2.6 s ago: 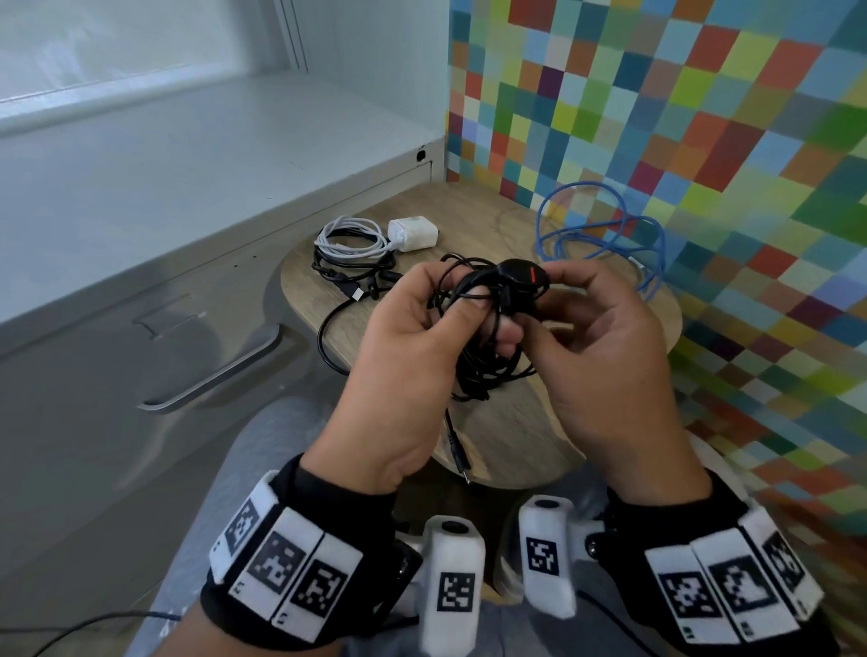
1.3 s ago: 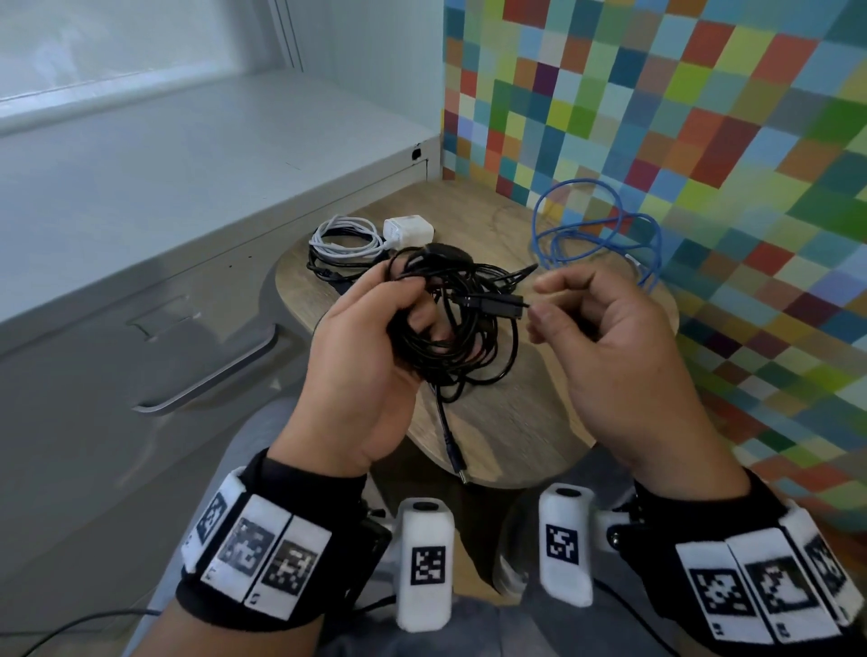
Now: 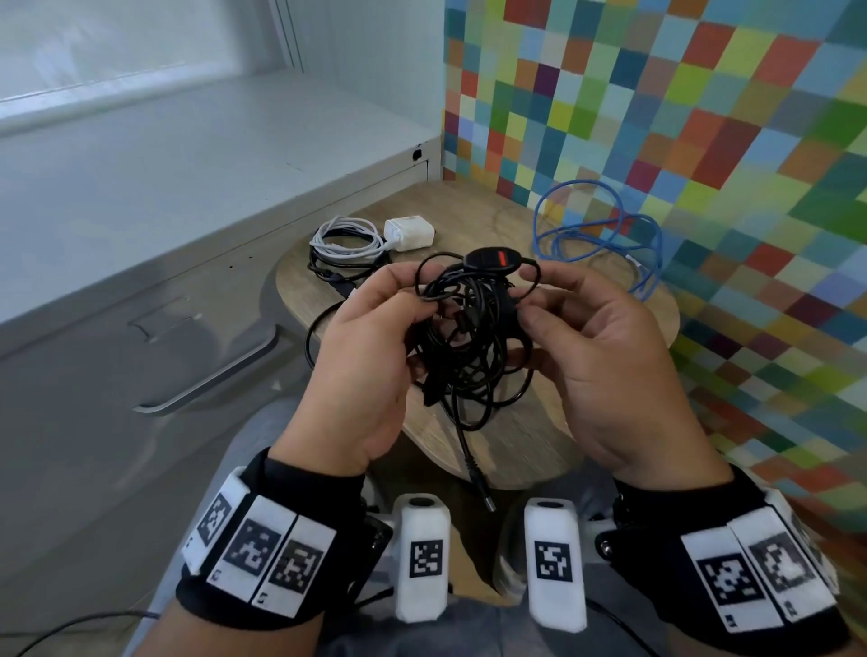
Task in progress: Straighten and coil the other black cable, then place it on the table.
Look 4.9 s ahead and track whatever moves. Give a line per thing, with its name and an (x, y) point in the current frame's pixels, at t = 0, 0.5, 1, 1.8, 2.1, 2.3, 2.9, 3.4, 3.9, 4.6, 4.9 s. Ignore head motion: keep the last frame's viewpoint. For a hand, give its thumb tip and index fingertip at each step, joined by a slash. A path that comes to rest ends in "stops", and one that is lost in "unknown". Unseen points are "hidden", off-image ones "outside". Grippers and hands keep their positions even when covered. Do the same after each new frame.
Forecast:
black cable with red inline switch: (471, 312) (440, 265) (493, 290) (476, 301) (476, 310) (486, 325) (488, 327) (488, 329) (488, 326) (480, 333) (473, 326)
left hand: (427, 309)/(449, 280) (388, 262)/(396, 230) (471, 290)/(473, 252) (454, 271)/(473, 270) (461, 278)/(473, 267) (468, 280)/(475, 270) (460, 280)/(470, 283) (451, 278)/(469, 271) (471, 286)/(466, 303) (456, 273)/(467, 279) (439, 281)/(456, 264)
right hand: (522, 311)/(519, 276) (545, 290)/(526, 266) (515, 303)/(552, 206) (482, 329)/(502, 248) (490, 326)/(506, 267) (500, 321)/(521, 260) (504, 324)/(500, 286) (509, 312)/(508, 265) (530, 326)/(512, 258) (488, 342)/(497, 300) (501, 314)/(501, 271)

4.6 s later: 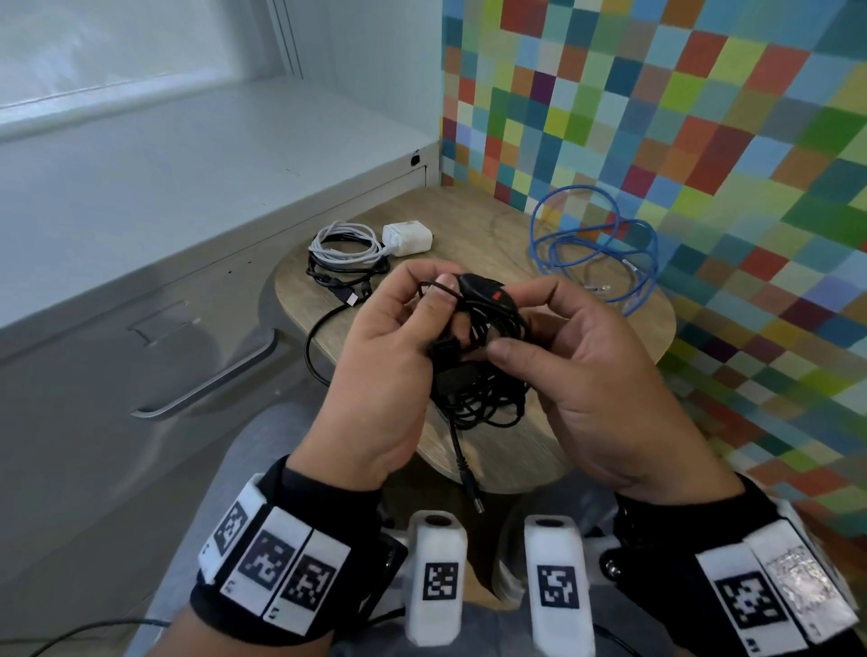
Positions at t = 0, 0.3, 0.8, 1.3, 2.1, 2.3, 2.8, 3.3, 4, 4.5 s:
black cable with red inline switch: (477, 339) (470, 332) (416, 296) (450, 301) (476, 336) (460, 322) (471, 320) (471, 320) (467, 309) (461, 308)
left hand: (453, 279)/(464, 284) (435, 287)/(453, 270) (356, 259)/(361, 271) (411, 284)/(423, 262) (431, 283)/(449, 281) (415, 271)/(433, 269) (448, 324)/(450, 273) (422, 294)/(438, 280) (434, 309)/(438, 258) (421, 289)/(427, 255)
right hand: (484, 347)/(493, 305) (498, 320)/(497, 277) (502, 317)/(477, 288) (502, 313)/(488, 294) (538, 297)/(549, 275) (580, 275)/(570, 263) (572, 285)/(579, 252) (591, 283)/(591, 254) (532, 308)/(559, 266) (528, 295)/(515, 270)

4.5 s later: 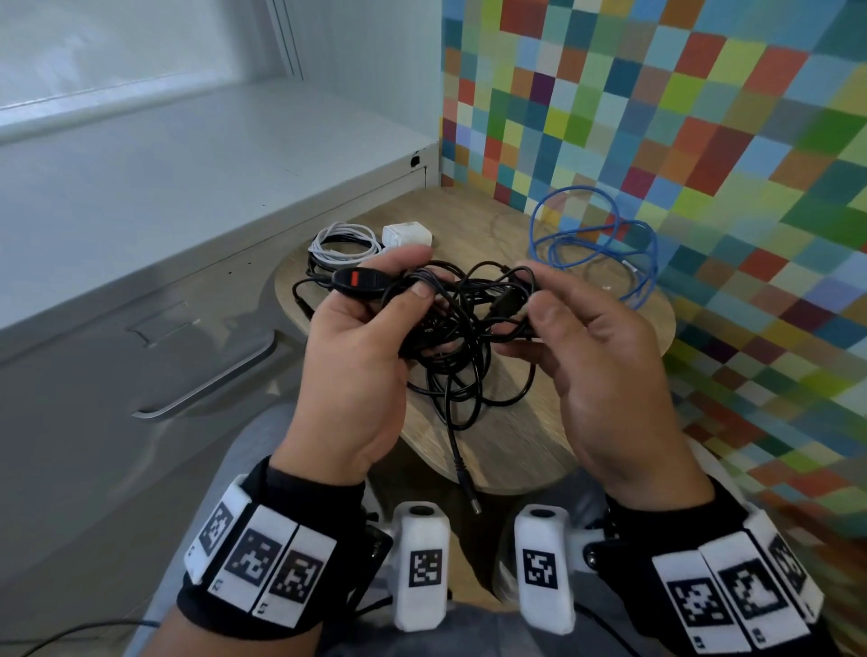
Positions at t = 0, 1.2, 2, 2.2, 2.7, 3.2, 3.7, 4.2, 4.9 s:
black cable with red inline switch: (461, 309) (473, 309) (483, 300) (489, 308) (483, 309) (489, 313) (468, 310) (461, 297) (491, 311)
left hand: (420, 290)/(427, 257) (442, 300)/(446, 267) (400, 273)/(447, 260) (420, 269)/(465, 271) (465, 323)/(459, 273) (466, 291)/(476, 274) (458, 288)/(437, 295) (429, 300)/(429, 286) (461, 336)/(468, 314)
right hand: (527, 297)/(515, 271) (532, 305)/(532, 288) (580, 287)/(595, 279) (595, 277)/(605, 267) (522, 318)/(557, 249) (544, 298)/(539, 278) (464, 359)/(478, 331) (491, 345)/(487, 310) (494, 328)/(510, 309)

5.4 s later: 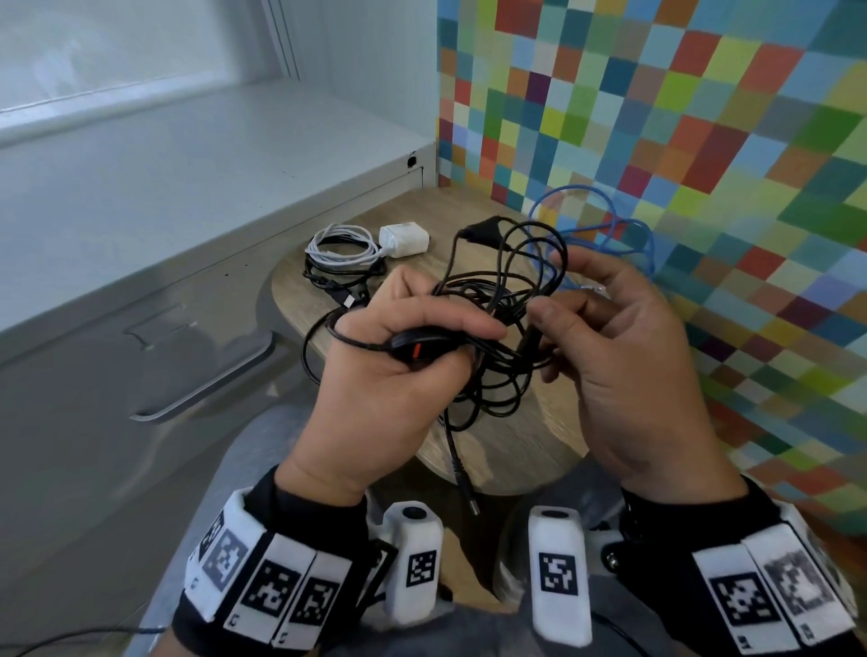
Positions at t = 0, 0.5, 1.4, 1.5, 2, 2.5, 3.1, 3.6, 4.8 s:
black cable with red inline switch: (501, 309) (487, 303) (498, 312) (497, 310) (499, 309) (409, 325) (461, 329) (533, 307) (466, 317)
left hand: (480, 347)/(503, 324) (456, 320)/(441, 240) (495, 338)/(457, 236) (495, 336)/(450, 229) (471, 306)/(408, 215) (374, 302)/(338, 217) (415, 266)/(420, 203) (384, 268)/(377, 222) (419, 268)/(438, 285)
right hand: (537, 307)/(554, 254) (588, 287)/(598, 303) (579, 294)/(588, 273) (579, 300)/(586, 276) (598, 317)/(603, 284) (651, 273)/(642, 250) (465, 326)/(460, 304) (581, 275)/(582, 256) (486, 330)/(509, 284)

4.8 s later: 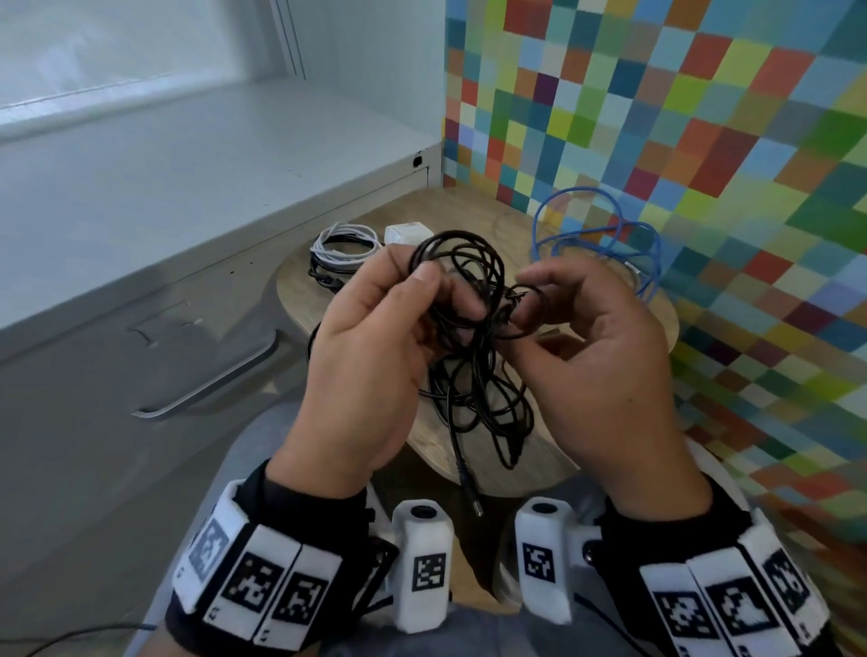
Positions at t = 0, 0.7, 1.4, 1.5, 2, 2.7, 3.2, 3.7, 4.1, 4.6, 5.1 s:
black cable with red inline switch: (474, 318) (476, 297) (503, 335) (496, 334) (520, 307) (497, 247) (500, 329) (474, 266) (455, 255) (459, 291) (439, 296)
left hand: (428, 269)/(447, 286) (423, 262)/(413, 276) (494, 312)/(487, 337) (469, 285)/(482, 300) (357, 231)/(385, 235) (405, 244)/(414, 258) (363, 225)/(373, 257) (365, 282)/(354, 303) (324, 254)/(308, 233) (321, 275)/(322, 267) (389, 246)/(387, 242)
right hand: (494, 331)/(517, 285) (618, 265)/(630, 251) (538, 297)/(540, 253) (514, 316)/(511, 270) (565, 272)/(565, 260) (639, 236)/(635, 233) (650, 200)/(620, 241) (671, 214)/(691, 218) (649, 238)/(661, 224) (682, 202)/(678, 212) (545, 289)/(544, 256)

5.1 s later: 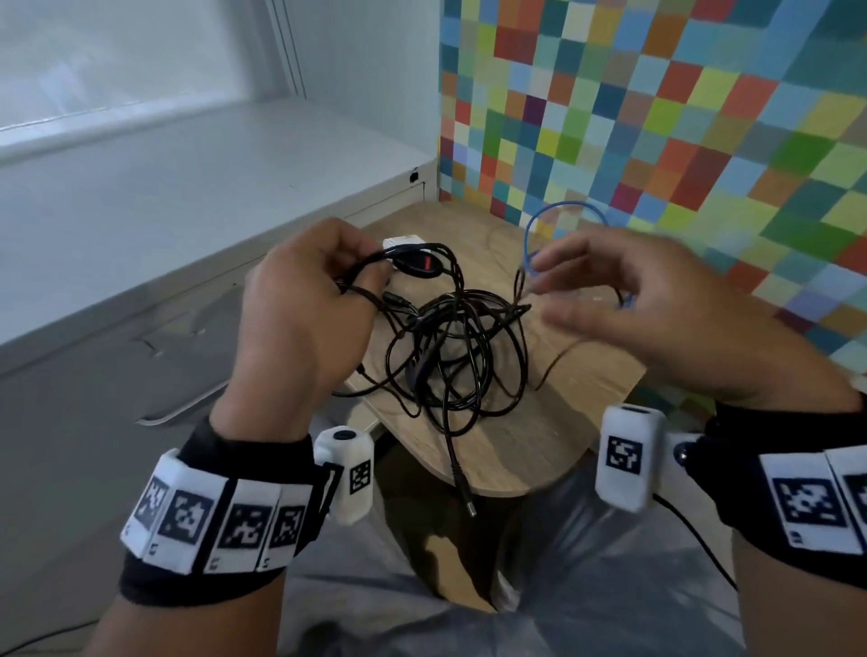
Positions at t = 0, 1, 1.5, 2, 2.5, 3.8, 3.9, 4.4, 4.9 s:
black cable with red inline switch: (433, 305) (484, 352) (456, 316) (458, 341) (476, 319) (453, 308) (467, 332) (508, 194) (463, 359)
left hand: (386, 258)/(384, 255) (473, 315)/(463, 343) (271, 238)/(262, 240) (381, 238)/(399, 234) (395, 224)/(373, 176) (442, 238)/(466, 233) (478, 235)/(519, 222) (349, 236)/(363, 252) (459, 266)/(462, 297)
right hand: (529, 297)/(530, 267) (493, 318)/(496, 314) (649, 252)/(663, 237) (606, 292)/(615, 241) (524, 290)/(527, 313) (519, 276)/(564, 146) (470, 283)/(469, 173) (790, 128)/(748, 130) (467, 279)/(440, 191)

